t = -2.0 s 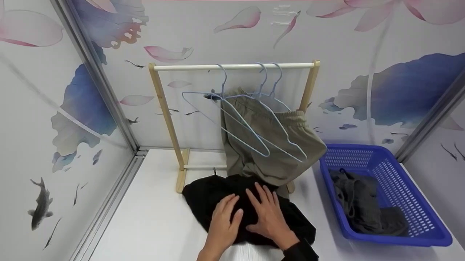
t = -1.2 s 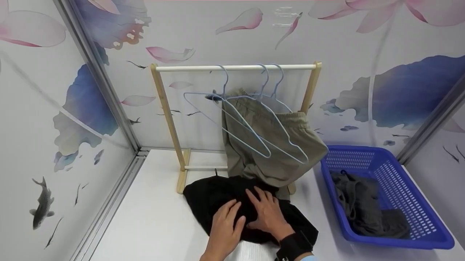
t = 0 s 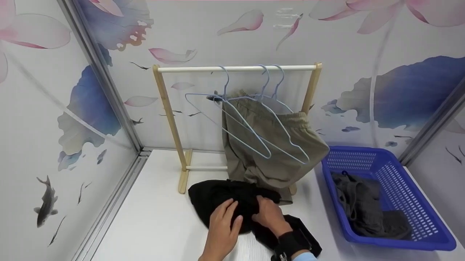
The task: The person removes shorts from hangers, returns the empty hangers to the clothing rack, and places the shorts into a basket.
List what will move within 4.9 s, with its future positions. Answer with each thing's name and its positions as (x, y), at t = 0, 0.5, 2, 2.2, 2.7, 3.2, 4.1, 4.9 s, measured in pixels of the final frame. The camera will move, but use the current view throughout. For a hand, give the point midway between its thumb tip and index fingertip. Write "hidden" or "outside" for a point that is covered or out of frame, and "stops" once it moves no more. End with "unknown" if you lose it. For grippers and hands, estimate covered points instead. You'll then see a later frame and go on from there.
black shorts: (247, 207) (250, 209) (265, 213) (268, 212) (281, 212) (291, 211) (308, 207) (327, 200)
left hand: (243, 207) (242, 206) (248, 207) (249, 207) (255, 208) (261, 210) (271, 211) (285, 210)
right hand: (259, 206) (263, 206) (288, 205) (291, 204) (301, 201) (313, 199) (332, 195) (355, 189)

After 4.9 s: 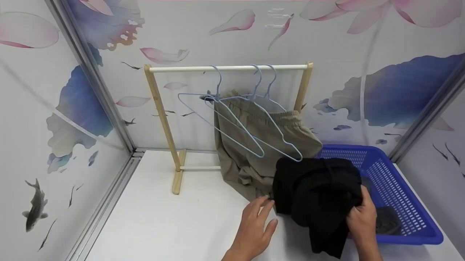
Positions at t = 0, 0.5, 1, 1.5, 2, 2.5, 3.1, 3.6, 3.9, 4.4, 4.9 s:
black shorts: (320, 197) (332, 192) (341, 184) (349, 182) (359, 181) (376, 176) (371, 184) (363, 186) (358, 187) (355, 190) (356, 191)
right hand: (347, 186) (361, 179) (374, 172) (383, 172) (398, 172) (425, 173) (414, 181) (391, 180) (382, 182) (371, 188) (364, 195)

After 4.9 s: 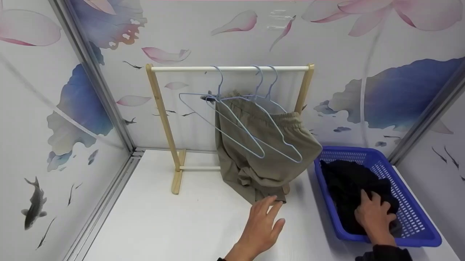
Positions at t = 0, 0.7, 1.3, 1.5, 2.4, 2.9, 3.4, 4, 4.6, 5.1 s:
left hand: (286, 209) (288, 207) (287, 204) (285, 202) (275, 190) (273, 183) (271, 183) (268, 182) stops
right hand: (364, 197) (362, 201) (364, 196) (360, 192) (331, 157) (327, 147) (318, 145) (309, 141) stops

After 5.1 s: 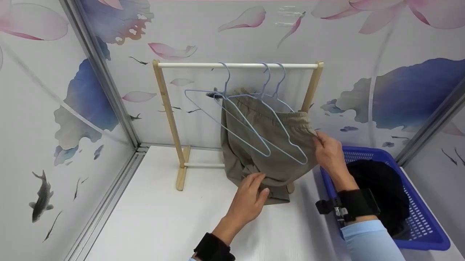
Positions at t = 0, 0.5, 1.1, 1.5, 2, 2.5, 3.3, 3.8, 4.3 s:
khaki shorts: (267, 145) (270, 144) (274, 142) (276, 142) (276, 143) (278, 144) (277, 155) (277, 162) (275, 169)
light blue wire hanger: (278, 106) (281, 105) (288, 101) (291, 101) (293, 103) (295, 104) (294, 119) (295, 133) (294, 144)
left hand: (269, 181) (269, 181) (269, 181) (269, 181) (268, 182) (269, 182) (265, 181) (262, 179) (259, 177)
right hand: (316, 140) (323, 139) (328, 136) (331, 137) (333, 140) (335, 142) (332, 156) (332, 171) (329, 183)

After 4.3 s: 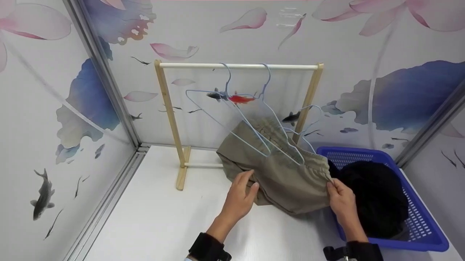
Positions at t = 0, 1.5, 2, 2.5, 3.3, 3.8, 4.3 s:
khaki shorts: (275, 170) (267, 188) (262, 193) (260, 196) (254, 200) stops
light blue wire hanger: (294, 144) (274, 170) (263, 181) (259, 187) (259, 197) (262, 203) (263, 204)
left hand: (259, 177) (247, 174) (234, 173) (227, 178) (227, 190) (228, 195) (223, 197)
right hand: (329, 184) (314, 211) (307, 217) (308, 220) (294, 208) (285, 212) (288, 216)

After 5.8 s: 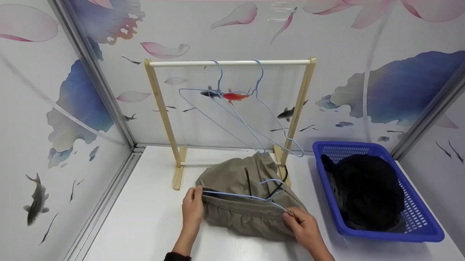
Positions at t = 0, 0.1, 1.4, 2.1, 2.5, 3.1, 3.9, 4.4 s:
light blue wire hanger: (260, 199) (260, 199) (260, 196) (257, 194) (253, 196) (251, 194) (247, 188) (244, 188)
left hand: (206, 188) (205, 188) (208, 186) (236, 185) (244, 191) (239, 191) (233, 184) (229, 183)
right hand: (285, 214) (285, 214) (287, 213) (282, 208) (279, 206) (284, 204) (298, 202) (308, 204)

